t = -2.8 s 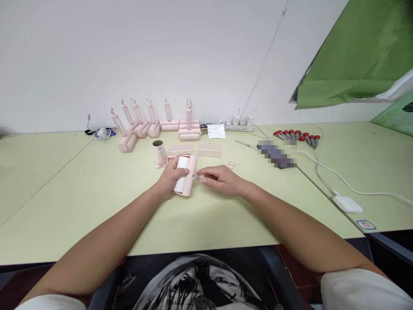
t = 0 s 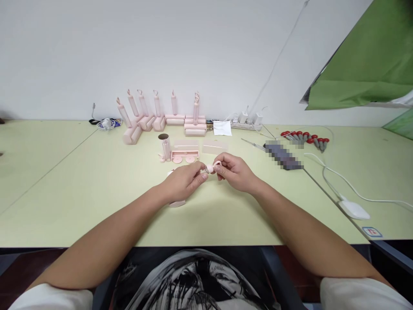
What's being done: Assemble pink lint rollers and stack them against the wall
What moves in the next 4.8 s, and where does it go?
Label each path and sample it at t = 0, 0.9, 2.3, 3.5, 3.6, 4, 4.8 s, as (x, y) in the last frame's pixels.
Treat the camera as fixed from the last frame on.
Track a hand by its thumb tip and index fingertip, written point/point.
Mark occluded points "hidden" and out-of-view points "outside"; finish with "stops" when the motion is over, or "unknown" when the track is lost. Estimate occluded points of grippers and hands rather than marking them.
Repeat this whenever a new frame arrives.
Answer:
pink lint roller head with white roll: (177, 201) (168, 205) (166, 206) (201, 191) (202, 192) (198, 155) (201, 158)
clear roller handle: (203, 172) (203, 184) hidden (196, 168) (198, 169) (175, 157) (173, 156)
pink handle cap with loop: (212, 168) (210, 181) (205, 181) (198, 155) (199, 155) (153, 157) (147, 155)
translucent roller cover: (212, 149) (212, 149) (212, 149) (214, 151) (214, 152) (226, 149) (218, 157)
left hand: (207, 175)/(204, 176) (206, 188)/(199, 188) (202, 187)/(196, 185) (203, 177)/(190, 177) (203, 179)/(189, 179) (192, 158)/(183, 153) (189, 159)/(182, 153)
right hand: (213, 168)/(216, 169) (208, 184)/(218, 187) (201, 174)/(213, 184) (218, 156)/(220, 144) (218, 158)/(220, 147) (228, 148)/(224, 147) (218, 156)/(212, 149)

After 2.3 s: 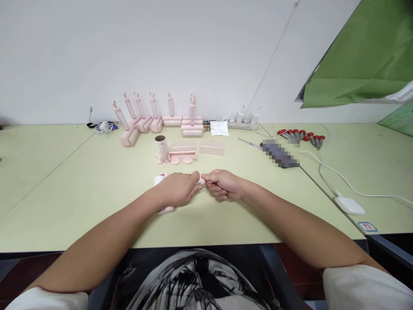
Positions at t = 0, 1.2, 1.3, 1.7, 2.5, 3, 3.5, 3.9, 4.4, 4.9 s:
pink lint roller head with white roll: (165, 207) (199, 191) (199, 192) (194, 156) (197, 158) (200, 162) (202, 164) (203, 169) (204, 186) (214, 163)
clear roller handle: hidden (193, 169) (195, 169) (172, 158) (170, 157) (172, 158) (175, 160) (180, 163) (197, 169) (219, 134)
pink handle cap with loop: (203, 181) (194, 155) (196, 155) (150, 159) (143, 157) (147, 156) (151, 159) (161, 158) (193, 156) (221, 118)
translucent roller cover: (212, 150) (211, 151) (212, 152) (222, 149) (214, 157) (213, 160) (212, 164) (208, 170) (206, 191) (211, 168)
left hand: (200, 188)/(194, 185) (200, 177)/(187, 178) (201, 179)/(186, 180) (188, 159)/(179, 154) (185, 160)/(179, 154) (188, 163)/(182, 156) (190, 165)/(185, 159) (196, 168)/(189, 163) (202, 175)/(199, 170) (202, 178)/(200, 180)
right hand: (198, 174)/(210, 184) (215, 156)/(217, 144) (215, 158)/(217, 147) (224, 148)/(221, 147) (214, 156)/(209, 149) (210, 160)/(205, 152) (208, 162)/(204, 154) (205, 162)/(198, 163) (200, 183)/(194, 173) (213, 149)/(216, 147)

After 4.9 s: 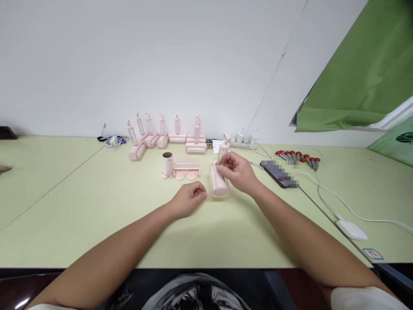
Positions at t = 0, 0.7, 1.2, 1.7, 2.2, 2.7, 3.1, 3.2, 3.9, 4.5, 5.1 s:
pink lint roller head with white roll: (219, 181) (177, 139) stops
clear roller handle: (223, 154) (180, 117) (177, 127) stops
pink handle cap with loop: (226, 140) (180, 106) (177, 118) stops
translucent roller cover: (216, 185) (176, 142) (176, 145) (176, 146) hidden hidden hidden hidden (178, 145) stops
white adhesive paper roll: (168, 162) (168, 162) (168, 162) (168, 162) (168, 162) (167, 166) (168, 143) (178, 143) (219, 174) (210, 178) (207, 181)
pink round end plug: (192, 177) (192, 177) (192, 177) (192, 177) (192, 177) (192, 177) (192, 177) (192, 177) (194, 183) (196, 188) (192, 177)
left hand: (207, 194)/(205, 197) (209, 207)/(209, 208) (211, 209)/(210, 209) (211, 208)/(210, 208) (209, 206)/(208, 207) (209, 206)/(208, 208) (207, 202)/(207, 205) (207, 202)/(206, 204) (197, 188)/(198, 181) (196, 193)/(197, 186) (196, 176)/(193, 176)
right hand: (218, 167)/(221, 165) (176, 119)/(180, 118) (174, 128)/(178, 127) (175, 130)/(180, 125) (159, 154)/(165, 153) (166, 161)/(163, 154) (172, 136)/(171, 129) (182, 134)/(181, 126) (211, 175)/(216, 160) (205, 188)/(207, 181) (210, 191)/(208, 185)

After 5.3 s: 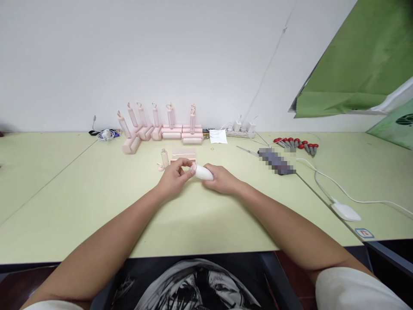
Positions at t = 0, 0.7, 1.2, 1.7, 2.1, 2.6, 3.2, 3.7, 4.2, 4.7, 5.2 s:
white adhesive paper roll: (204, 173) (203, 172) (209, 176) (205, 175) (204, 162) (202, 163) (205, 160) (189, 162) (182, 165) (186, 171) (188, 172)
pink round end plug: (193, 169) (195, 166) (206, 165) hidden hidden hidden hidden hidden hidden hidden hidden
pink round end plug: hidden hidden hidden (190, 175) (188, 163) (188, 161) (192, 157) (178, 154) hidden hidden hidden
pink roller housing: (192, 161) (192, 161) (192, 161) (192, 161) (192, 161) (192, 161) (192, 161) (192, 161) (192, 161) (198, 166) (200, 169)
left hand: (195, 169)/(192, 167) (199, 176)/(198, 164) (187, 182)/(187, 174) (190, 177)/(188, 178) (191, 163)/(184, 162) (189, 162)/(184, 160) (199, 175)/(192, 156) (190, 164)/(178, 149) (188, 162)/(171, 148) (191, 168)/(179, 153) (194, 170)/(184, 155)
right hand: (205, 182)/(204, 176) (200, 180)/(200, 156) (203, 173)/(205, 162) (208, 161)/(216, 165) (213, 155)/(221, 163) (210, 158)/(219, 165) (214, 154)/(220, 161) (200, 166)/(201, 169) (199, 179)/(194, 171) (202, 168)/(205, 170) (201, 169)/(201, 165)

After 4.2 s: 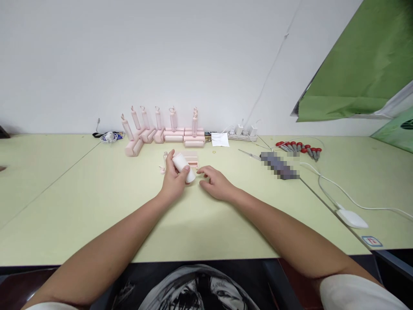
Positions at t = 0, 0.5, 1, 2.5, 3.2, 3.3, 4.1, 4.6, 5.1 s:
white adhesive paper roll: (184, 168) (190, 174) (191, 175) (195, 174) (201, 180) (200, 180) (203, 181) (205, 183) (207, 186)
pink roller housing: (192, 164) (200, 169) (202, 172) (201, 170) (209, 175) (208, 176) (208, 190) (210, 193) (214, 188)
left hand: (190, 165)/(174, 151) (194, 171)/(181, 156) (197, 174)/(187, 158) (198, 167)/(190, 161) (207, 178)/(192, 157) (207, 179)/(193, 158) (209, 190)/(204, 168) (211, 194)/(206, 169) (211, 200)/(206, 167)
right hand: (201, 182)/(196, 175) (204, 171)/(207, 173) (204, 172)/(203, 168) (203, 169)/(204, 175) (207, 164)/(206, 158) (207, 166)/(205, 157) (209, 166)/(202, 165) (209, 168)/(204, 167) (216, 170)/(206, 171)

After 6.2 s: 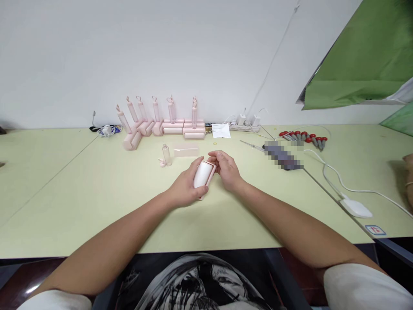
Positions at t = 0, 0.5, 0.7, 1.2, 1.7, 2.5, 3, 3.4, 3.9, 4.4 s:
white adhesive paper roll: (203, 176) (193, 172) (191, 172) (191, 180) stops
pink roller housing: (210, 177) (197, 178) (194, 181) stops
clear roller handle: (166, 154) (166, 154) (166, 154) (167, 153) (178, 155) (183, 159) (182, 162) (182, 162) stops
pink handle cap with loop: (163, 163) (163, 163) (163, 163) hidden hidden (206, 166) (201, 173) (206, 169) (204, 171) (204, 172)
left hand: (207, 187)/(203, 157) (199, 177)/(192, 164) (200, 173)/(191, 170) (172, 155)/(163, 151) (185, 154)/(183, 159) (189, 153)/(190, 158) (192, 158)/(191, 163) (195, 161)/(195, 162) (191, 158)/(190, 176) (191, 158)/(187, 176)
right hand: (217, 151)/(209, 156) (201, 169)/(201, 165) (200, 171)/(199, 168) (200, 170)/(199, 168) (200, 168)/(198, 165) (201, 171)/(205, 162) (202, 174)/(198, 171) (202, 172)/(202, 165) (200, 173)/(203, 175) (201, 175)/(204, 179)

